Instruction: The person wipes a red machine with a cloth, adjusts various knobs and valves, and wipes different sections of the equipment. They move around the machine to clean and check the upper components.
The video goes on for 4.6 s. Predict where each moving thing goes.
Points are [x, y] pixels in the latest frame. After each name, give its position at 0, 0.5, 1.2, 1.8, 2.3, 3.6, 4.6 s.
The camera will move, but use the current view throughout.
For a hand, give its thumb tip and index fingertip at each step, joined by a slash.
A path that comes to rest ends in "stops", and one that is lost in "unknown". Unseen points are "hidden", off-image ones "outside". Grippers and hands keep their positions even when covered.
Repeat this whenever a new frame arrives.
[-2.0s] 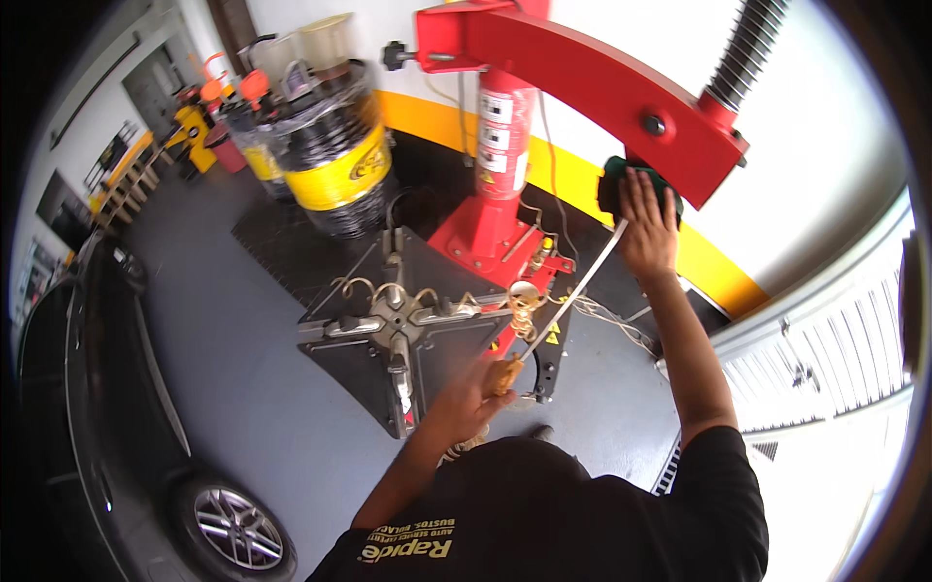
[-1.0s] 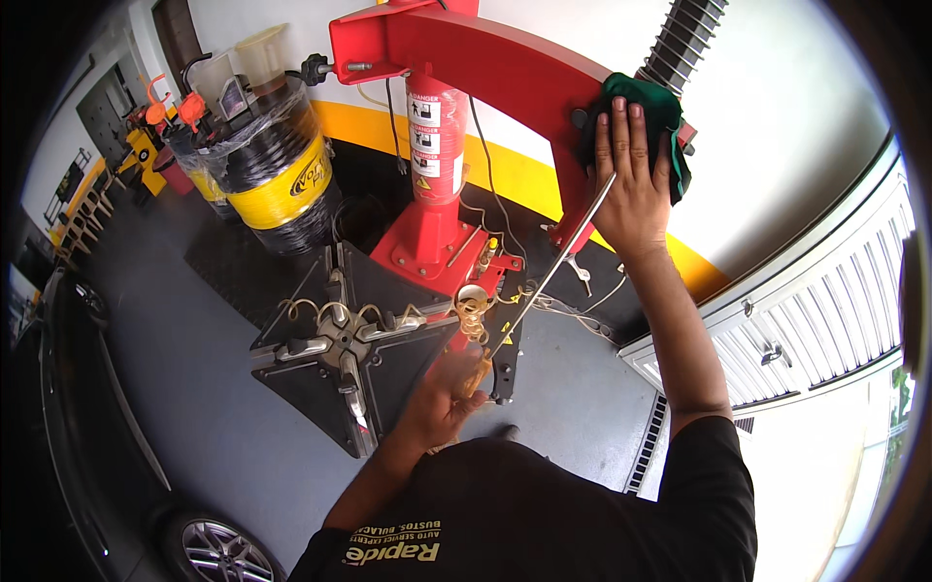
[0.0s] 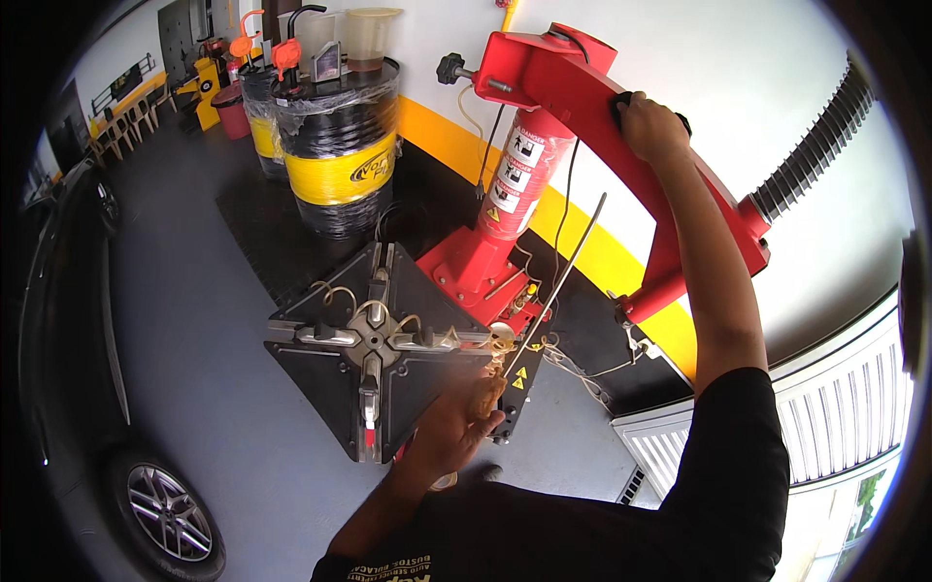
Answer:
dark green cloth: [629, 108] [677, 167] [567, 66] [650, 136] [648, 128] [523, 495] [512, 570]
orange air blow gun with long nozzle: [495, 386] [500, 366] [487, 328] [507, 332] [476, 350] [404, 453] [227, 579]
left hand: [504, 413]/[488, 375] [503, 396]/[492, 360] [493, 351]/[478, 317] [509, 357]/[497, 323] [491, 374]/[476, 339] [416, 472]/[414, 447] [245, 577]/[226, 565]
right hand: [622, 107]/[638, 104] [675, 170]/[694, 166] [573, 77]/[575, 74] [653, 151]/[662, 139] [630, 122]/[639, 123] [532, 491]/[529, 478] [510, 566]/[512, 563]

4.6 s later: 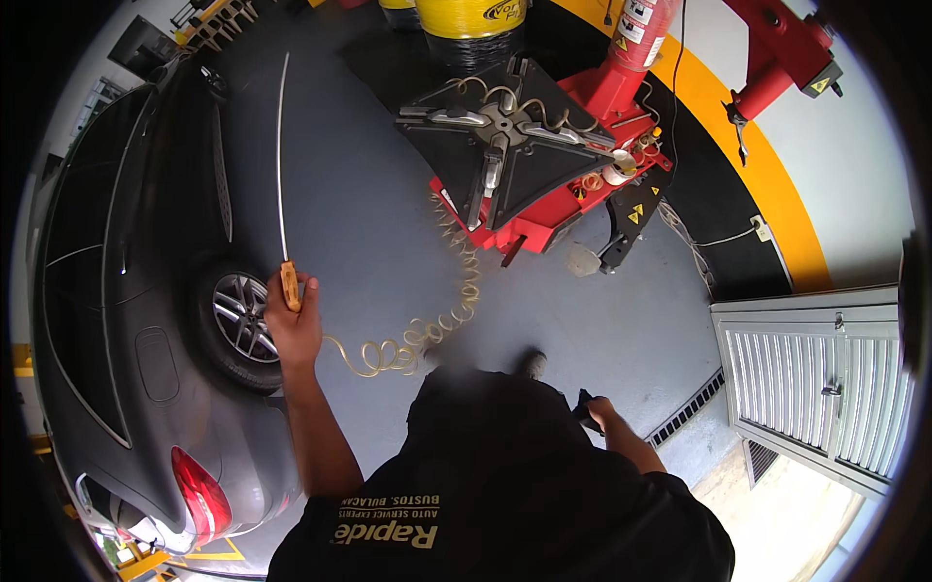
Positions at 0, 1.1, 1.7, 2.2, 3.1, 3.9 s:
dark green cloth: [585, 412] [471, 99] [407, 1] outside [796, 362] [843, 441]
orange air blow gun with long nozzle: [290, 279] [292, 216] [344, 97] [354, 78] hidden [714, 319]
yellowish coiled air hose: [463, 284] [376, 153] [356, 34] [366, 19] [356, 119] [712, 377]
left hand: [312, 276]/[297, 264] [304, 215]/[296, 211] [354, 100]/[347, 95] [356, 91]/[354, 84] [145, 64]/outside [701, 364]/[726, 343]
right hand: [586, 404]/[587, 404] [464, 90]/[468, 90] [396, 6]/outside outside [785, 312]/[801, 336] [851, 410]/[852, 425]

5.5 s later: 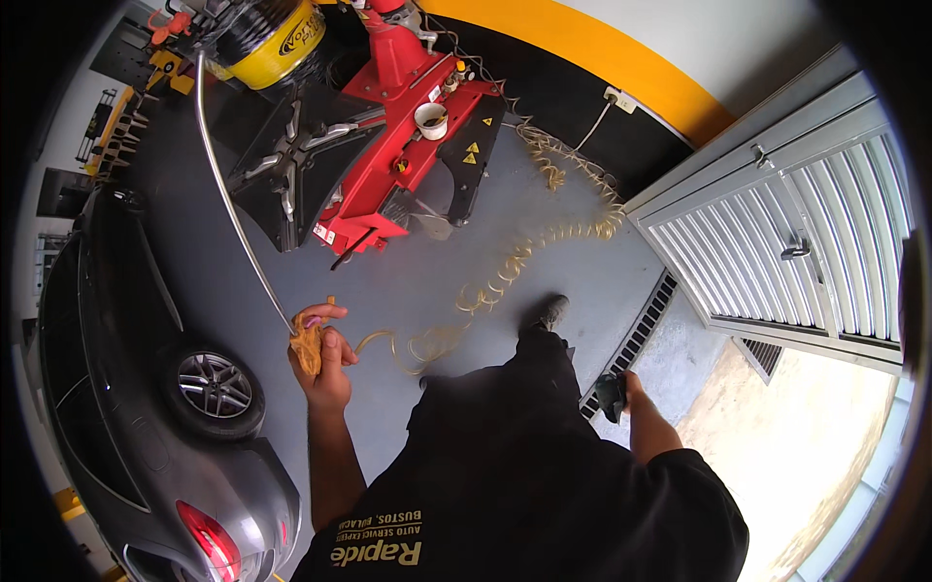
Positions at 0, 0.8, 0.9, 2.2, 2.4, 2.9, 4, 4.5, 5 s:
dark green cloth: [610, 394] [217, 310] [211, 314] [195, 216] [204, 193] [237, 144] outside outside outside
orange air blow gun with long nozzle: [304, 343] [209, 326] [206, 324] [203, 231] [196, 229] [197, 218] [163, 113] [185, 92] [186, 108]
left hand: [325, 333]/[326, 315] [220, 317]/[222, 317] [215, 314]/[219, 314] [193, 211]/[197, 205] [200, 191]/[210, 186] [228, 139]/[242, 135] outside outside outside
right hand: [615, 368]/[606, 375] [238, 326]/[235, 309] [232, 330]/[230, 313] [190, 241]/[203, 232] [189, 237]/[202, 231] [193, 214]/[209, 208] [168, 106]/[180, 104] [189, 83]/[202, 86] [190, 98]/[202, 101]

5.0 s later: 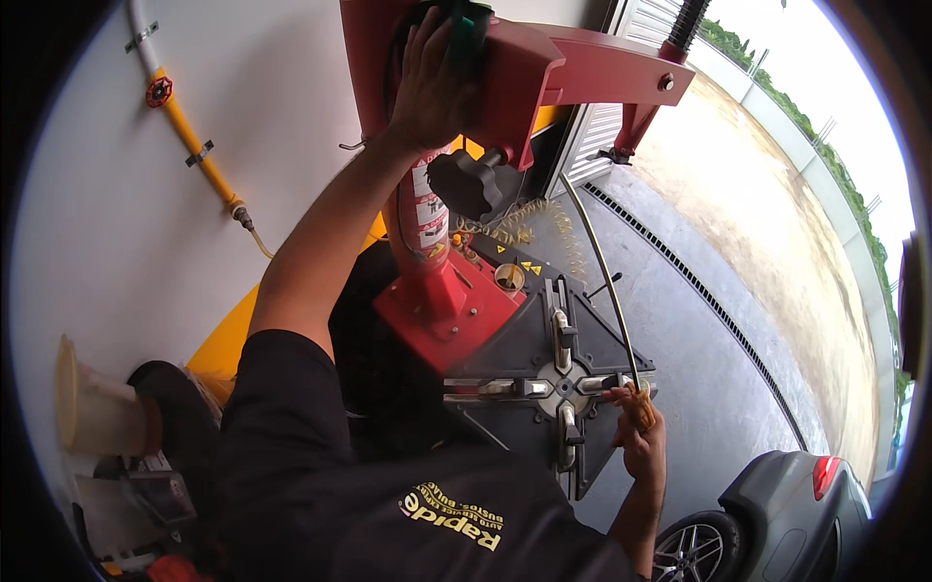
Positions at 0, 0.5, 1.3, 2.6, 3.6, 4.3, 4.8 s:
dark green cloth: [459, 41] [449, 97] [393, 86] [403, 149] [336, 151] [378, 220] [411, 211]
orange air blow gun with long nozzle: [641, 404] [625, 395] [606, 401] [589, 413] [582, 441] [565, 445] [558, 456]
left hand: [484, 80]/[481, 28] [504, 152]/[480, 99] [438, 102]/[403, 71] [438, 167]/[412, 137] [349, 140]/[356, 135] [409, 219]/[406, 228] [426, 240]/[428, 201]
right hand: [621, 408]/[616, 392] [604, 401]/[601, 382] [589, 408]/[589, 401] [576, 418]/[575, 405] [569, 448]/[573, 439] [557, 451]/[564, 445] [549, 463]/[558, 457]

